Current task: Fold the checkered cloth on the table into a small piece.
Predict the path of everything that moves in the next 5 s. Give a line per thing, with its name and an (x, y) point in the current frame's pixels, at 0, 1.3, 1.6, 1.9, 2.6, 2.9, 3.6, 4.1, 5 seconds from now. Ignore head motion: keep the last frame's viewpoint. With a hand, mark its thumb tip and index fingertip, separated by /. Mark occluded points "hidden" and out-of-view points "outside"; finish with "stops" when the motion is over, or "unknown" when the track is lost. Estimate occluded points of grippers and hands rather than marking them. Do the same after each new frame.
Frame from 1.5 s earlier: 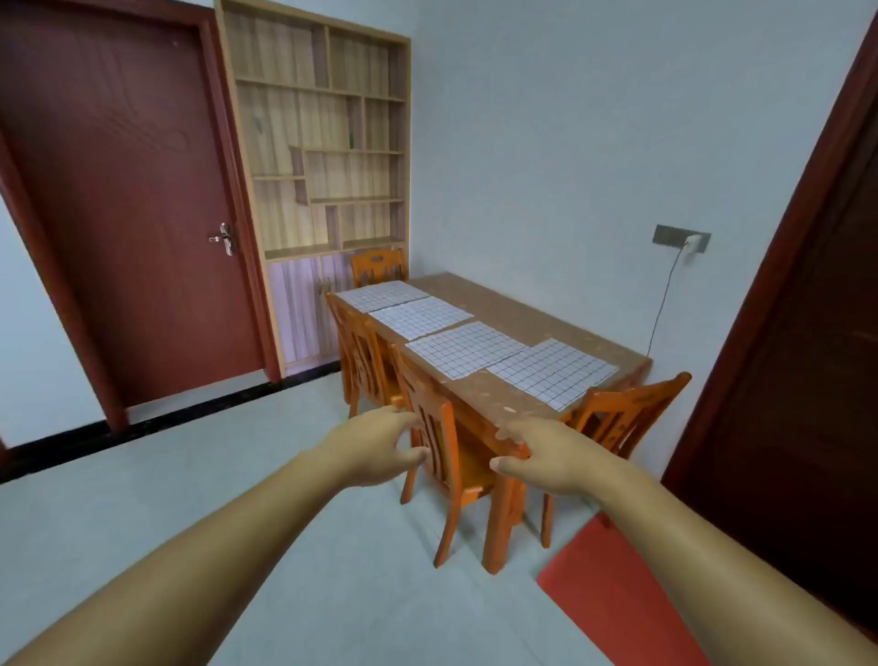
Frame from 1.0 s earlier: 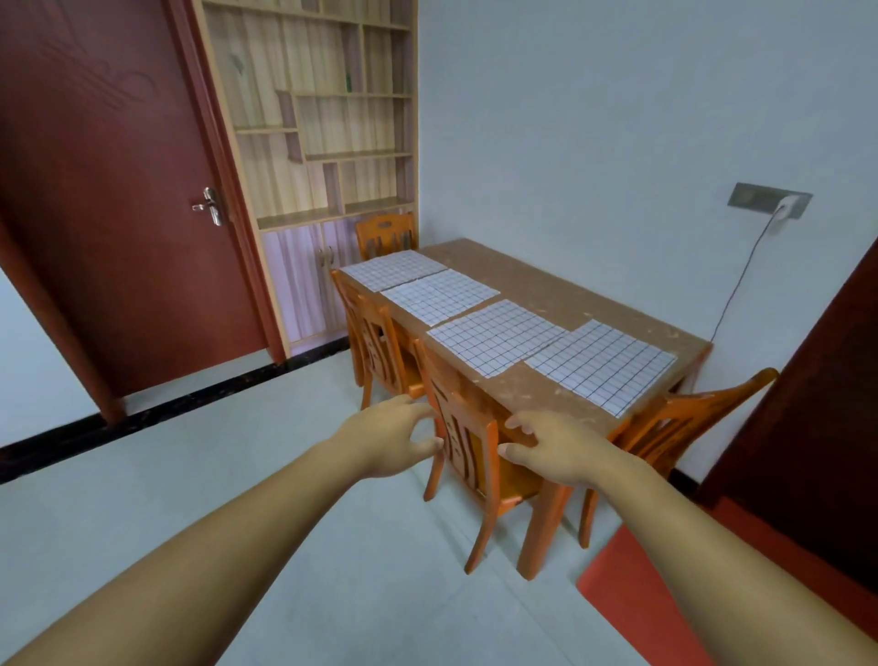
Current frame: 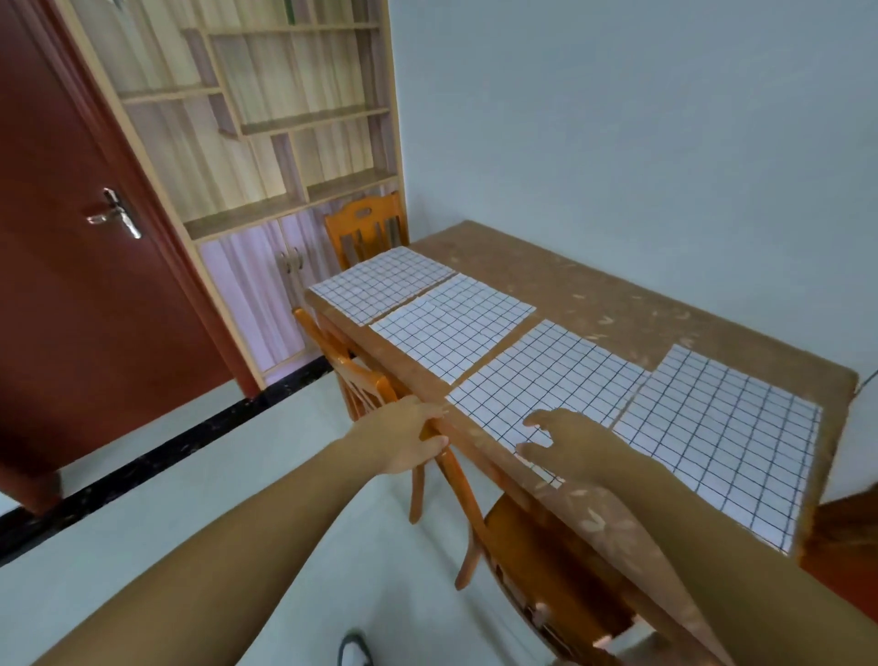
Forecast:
white checkered cloth: (546, 391) (546, 391) (546, 391) (546, 391) (550, 380) (547, 366) (551, 326) (545, 305) (551, 326)
left hand: (445, 437)/(443, 415) (489, 373)/(504, 367) (480, 395)/(496, 386) (467, 417)/(487, 400) (488, 386)/(487, 388) (496, 368)/(509, 360) (497, 287)/(506, 281) (505, 251)/(502, 240) (536, 227)/(531, 230)
right hand: (511, 440)/(522, 419) (532, 397)/(554, 395) (516, 427)/(538, 409) (517, 455)/(533, 423) (503, 431)/(524, 427) (542, 400)/(541, 401) (587, 300)/(590, 305) (590, 290)/(596, 296) (654, 263)/(646, 262)

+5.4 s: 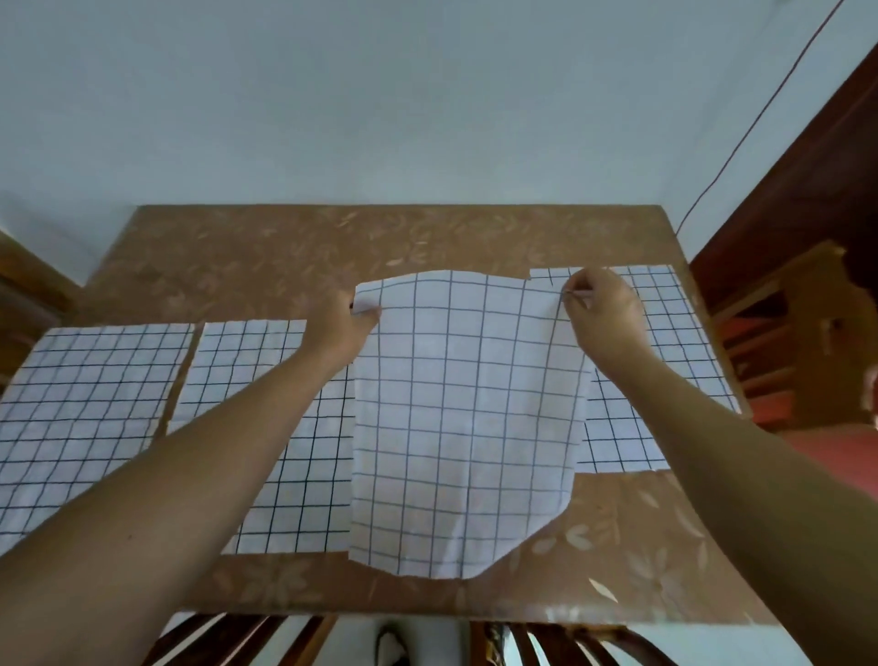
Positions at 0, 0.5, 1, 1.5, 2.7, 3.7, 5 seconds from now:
white checkered cloth: (464, 419) (452, 441) (448, 431) (451, 436) (449, 436) (444, 393) (481, 469)
left hand: (379, 309)/(363, 316) (374, 386)/(376, 398) (347, 466)/(367, 444) (363, 403)/(359, 392) (369, 366)/(366, 377) (320, 368)/(315, 368) (389, 428)/(390, 423)
right hand: (575, 293)/(565, 294) (553, 388)/(547, 384) (508, 470)/(503, 467) (518, 397)/(524, 387) (532, 379)/(530, 380) (566, 369)/(575, 373) (572, 407)/(567, 405)

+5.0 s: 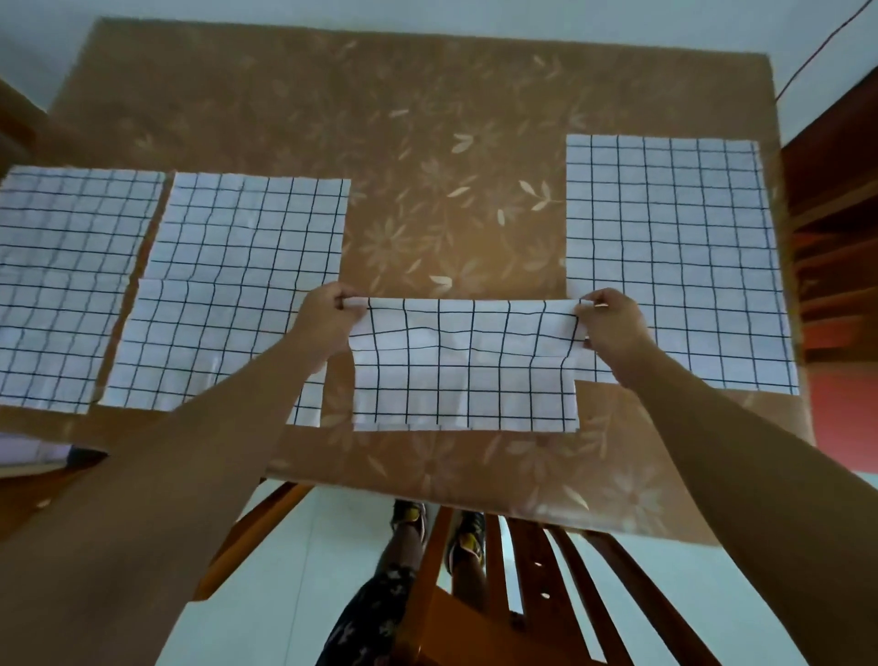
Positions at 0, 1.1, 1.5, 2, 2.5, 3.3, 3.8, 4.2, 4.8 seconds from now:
white checkered cloth: (465, 364) (466, 361) (465, 364) (465, 364) (477, 345) (471, 347) (469, 348) (473, 348) (470, 319)
left hand: (362, 308)/(364, 302) (394, 444)/(396, 427) (391, 439)/(399, 430) (413, 436)/(412, 430) (452, 289)/(445, 274) (422, 308)/(406, 295) (426, 313)/(405, 303) (418, 318)/(414, 320) (407, 295)/(410, 276)
right hand: (581, 306)/(577, 304) (542, 414)/(550, 372) (565, 415)/(579, 391) (568, 405)/(570, 405) (574, 320)/(575, 315) (514, 359)/(528, 360) (519, 358)/(521, 356) (529, 355)/(527, 350) (548, 314)/(551, 295)

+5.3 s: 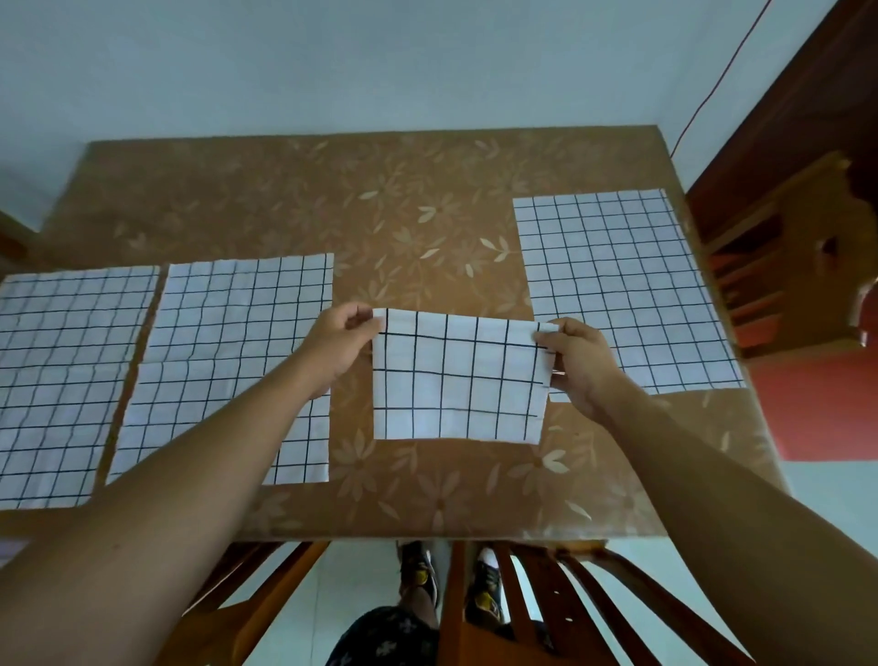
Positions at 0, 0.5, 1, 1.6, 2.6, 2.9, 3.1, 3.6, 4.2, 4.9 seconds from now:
white checkered cloth: (460, 378) (458, 425) (448, 406) (440, 416) (445, 407) (447, 409) (444, 398) (442, 401) (446, 404) (437, 398)
left hand: (380, 320)/(386, 321) (407, 417)/(396, 367) (422, 408)/(415, 365) (385, 427)/(379, 376) (416, 382)/(420, 377) (411, 387)/(417, 374) (407, 391)/(416, 377) (402, 389)/(412, 380) (401, 398)/(409, 364) (401, 428)/(406, 390)
right hand: (533, 342)/(545, 344) (515, 387)/(532, 366) (465, 405)/(474, 363) (439, 375)/(435, 341) (480, 393)/(476, 383) (485, 395)/(481, 390) (490, 391)/(482, 384) (505, 400)/(496, 394) (485, 388)/(485, 374) (481, 405)/(469, 376)

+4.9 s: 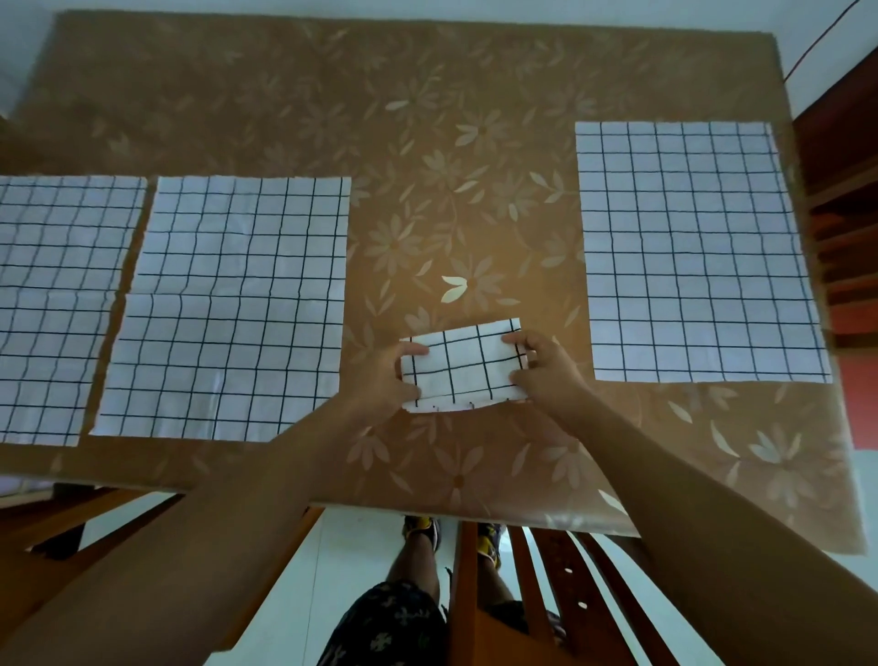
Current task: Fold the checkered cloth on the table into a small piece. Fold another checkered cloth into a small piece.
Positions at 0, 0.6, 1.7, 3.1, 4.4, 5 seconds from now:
white checkered cloth: (465, 367) (468, 379) (479, 392) (565, 413) (564, 439) (567, 434)
left hand: (421, 397)/(430, 353) (443, 400)/(440, 358) (437, 375)/(448, 340) (546, 444)/(561, 431) (573, 449)/(542, 383) (717, 577)/(681, 470)
right hand: (517, 379)/(504, 344) (486, 396)/(484, 346) (518, 397)/(534, 351) (596, 413)/(574, 404) (609, 452)/(604, 393) outside

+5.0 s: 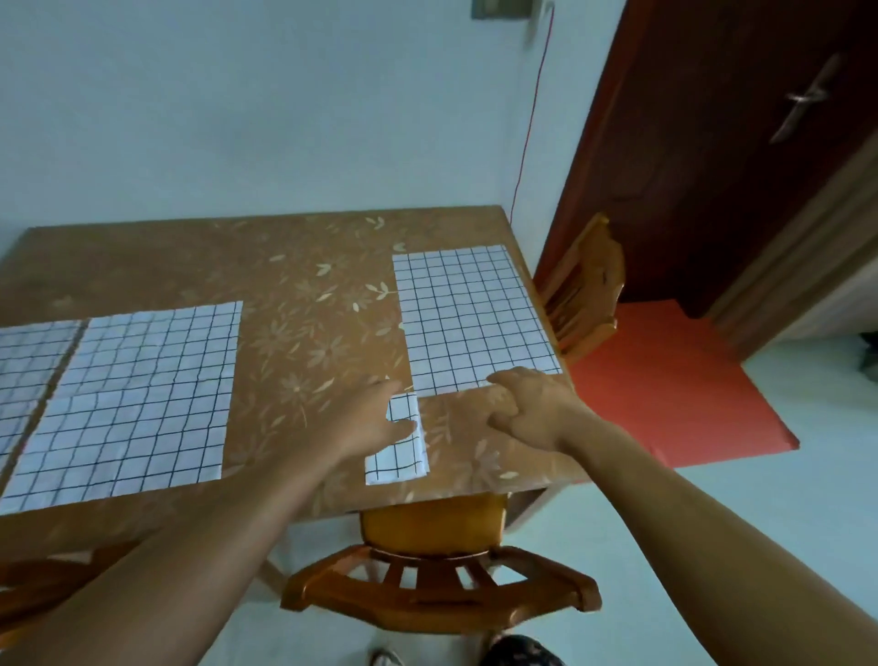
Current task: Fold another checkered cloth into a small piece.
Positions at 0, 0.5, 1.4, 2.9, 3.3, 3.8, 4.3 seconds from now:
left hand: (414, 423)/(402, 384) (577, 426)/(575, 379) (680, 274)/(651, 260) (542, 286)/(512, 294) (473, 299)/(447, 305) (424, 315)/(398, 310) (417, 305)/(414, 311)
right hand: (486, 415)/(491, 371) (669, 427)/(654, 382) (751, 273)/(726, 250) (534, 237)/(515, 236) (504, 281)/(496, 276) (505, 307)/(509, 296) (501, 286)/(496, 287)

